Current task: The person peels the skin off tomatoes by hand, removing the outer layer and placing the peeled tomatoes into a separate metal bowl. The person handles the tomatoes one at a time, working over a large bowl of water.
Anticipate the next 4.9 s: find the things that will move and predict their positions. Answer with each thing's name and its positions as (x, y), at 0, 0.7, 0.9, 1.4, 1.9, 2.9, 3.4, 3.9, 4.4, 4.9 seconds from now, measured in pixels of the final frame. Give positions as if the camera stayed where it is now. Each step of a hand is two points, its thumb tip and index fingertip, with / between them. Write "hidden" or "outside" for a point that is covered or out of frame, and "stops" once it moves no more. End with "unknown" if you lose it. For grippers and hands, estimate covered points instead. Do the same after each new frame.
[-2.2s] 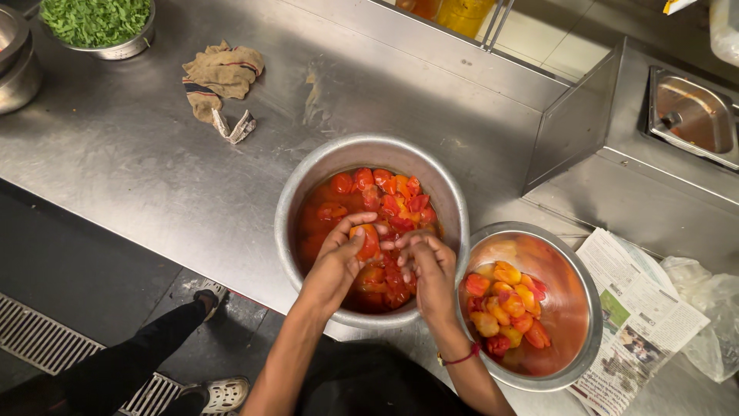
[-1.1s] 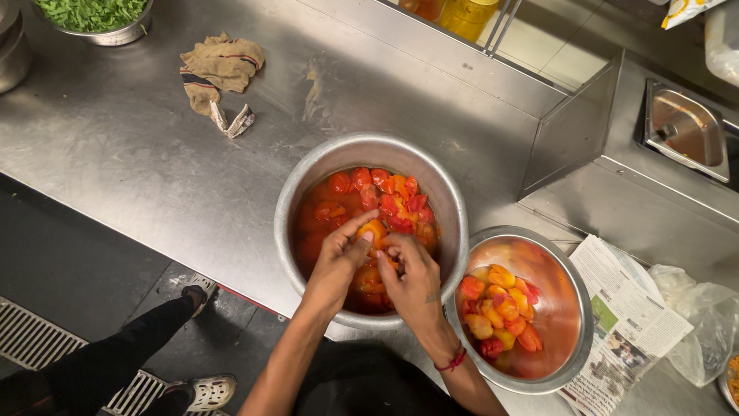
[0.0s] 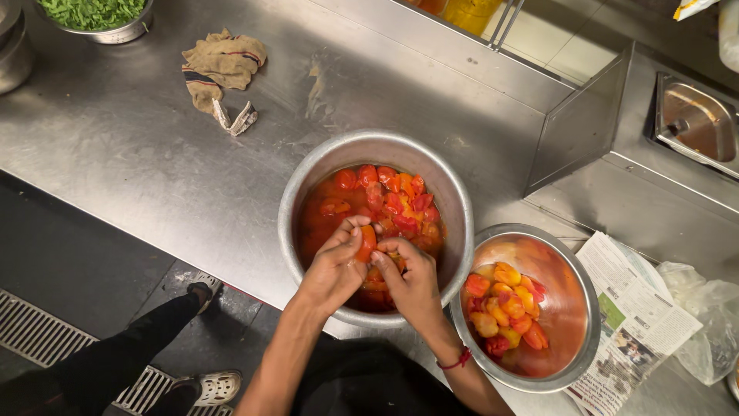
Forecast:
orange-red tomato: (365, 243) (374, 241) (372, 246) (376, 243) (379, 243) (378, 238) (380, 246) (383, 248) (370, 239) (370, 238)
left hand: (357, 235)/(365, 224) (367, 236)/(378, 215) (370, 243)/(378, 219) (382, 246)/(380, 225) (375, 239)/(385, 227) (384, 237)/(391, 213) (383, 248)/(395, 227) (392, 252)/(396, 236) (364, 230)/(375, 219) (368, 232)/(376, 229)
right hand: (377, 254)/(378, 249) (378, 249)/(388, 241) (382, 250)/(387, 242) (397, 253)/(392, 253) (407, 247)/(397, 241) (394, 245)/(394, 241) (401, 249)/(397, 252) (409, 252)/(405, 249) (411, 253)/(407, 252) (380, 248)/(382, 243)

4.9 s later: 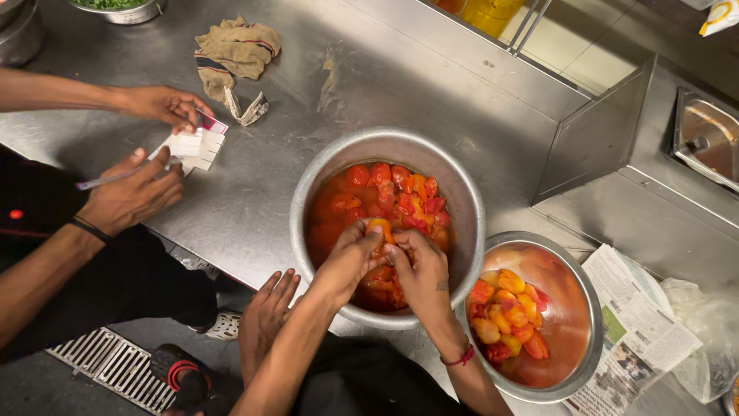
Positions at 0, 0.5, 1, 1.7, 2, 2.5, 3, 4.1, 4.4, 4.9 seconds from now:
orange-red tomato: (379, 233) (386, 234) (385, 235) (389, 240) (387, 246) (377, 240) (371, 234) (389, 254) (452, 281) (549, 324)
left hand: (377, 228)/(384, 226) (381, 229)/(390, 226) (392, 244)/(395, 234) (381, 248)/(393, 227) (380, 249)/(398, 236) (380, 231)/(384, 239) (371, 218)/(380, 243) (358, 226)/(354, 243) (358, 214)/(355, 204) (364, 180)/(369, 166)
right hand: (389, 245)/(391, 240) (395, 245)/(393, 242) (399, 247)/(393, 249) (411, 244)/(406, 244) (434, 240)/(425, 238) (421, 237)/(423, 240) (406, 238)/(404, 234) (394, 260)/(399, 236) (528, 319)/(555, 293) (432, 309)/(444, 266)

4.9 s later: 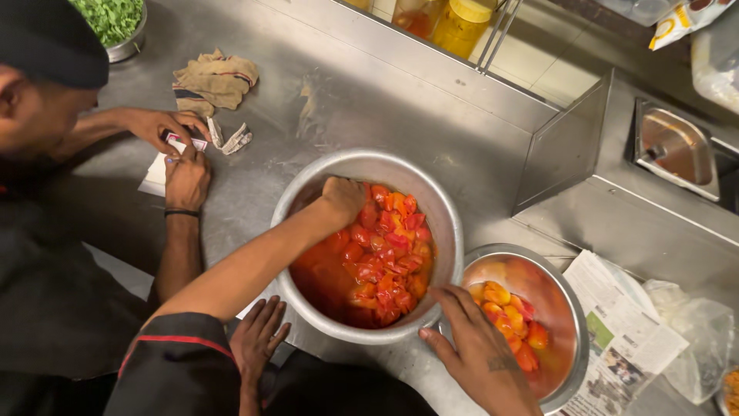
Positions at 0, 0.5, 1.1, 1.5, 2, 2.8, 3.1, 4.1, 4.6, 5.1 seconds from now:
red tomato: hidden hidden (380, 232) (401, 257) (397, 271) (415, 258) (441, 256) hidden hidden hidden
red tomato: hidden hidden hidden hidden hidden hidden (354, 252) (400, 254) (394, 259) (396, 259)
left hand: (354, 202)/(358, 188) (329, 226)/(337, 209) (370, 253)/(377, 220) (400, 263)/(406, 258) (397, 254)/(390, 266) (372, 250)/(360, 247) (363, 246)/(355, 243) (386, 254)/(396, 243) (388, 255)/(398, 246) (390, 256)/(396, 250)
right hand: (424, 332)/(434, 286) (441, 313)/(450, 279) (429, 295)/(438, 256) (410, 279)/(412, 255) (390, 304)/(405, 251) (406, 266)/(405, 256) (425, 262)/(421, 254) (404, 275)/(416, 242) (414, 262)/(413, 254) (459, 255)/(457, 254)

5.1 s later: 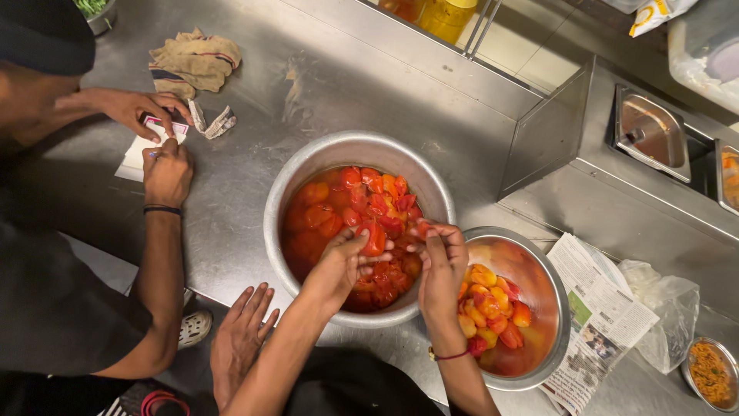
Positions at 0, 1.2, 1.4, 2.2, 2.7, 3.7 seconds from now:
red tomato: (372, 238) (373, 242) (379, 251) (354, 241) (371, 248) (378, 253)
left hand: (365, 235)/(371, 230) (379, 251)/(383, 231) (384, 267)/(390, 243) (353, 236)/(366, 240) (359, 236)/(371, 224) (382, 261)/(389, 242)
right hand: (433, 233)/(430, 231) (441, 228)/(429, 229) (451, 224)/(441, 228) (365, 254)/(368, 248) (396, 240)/(390, 248) (410, 240)/(406, 237)

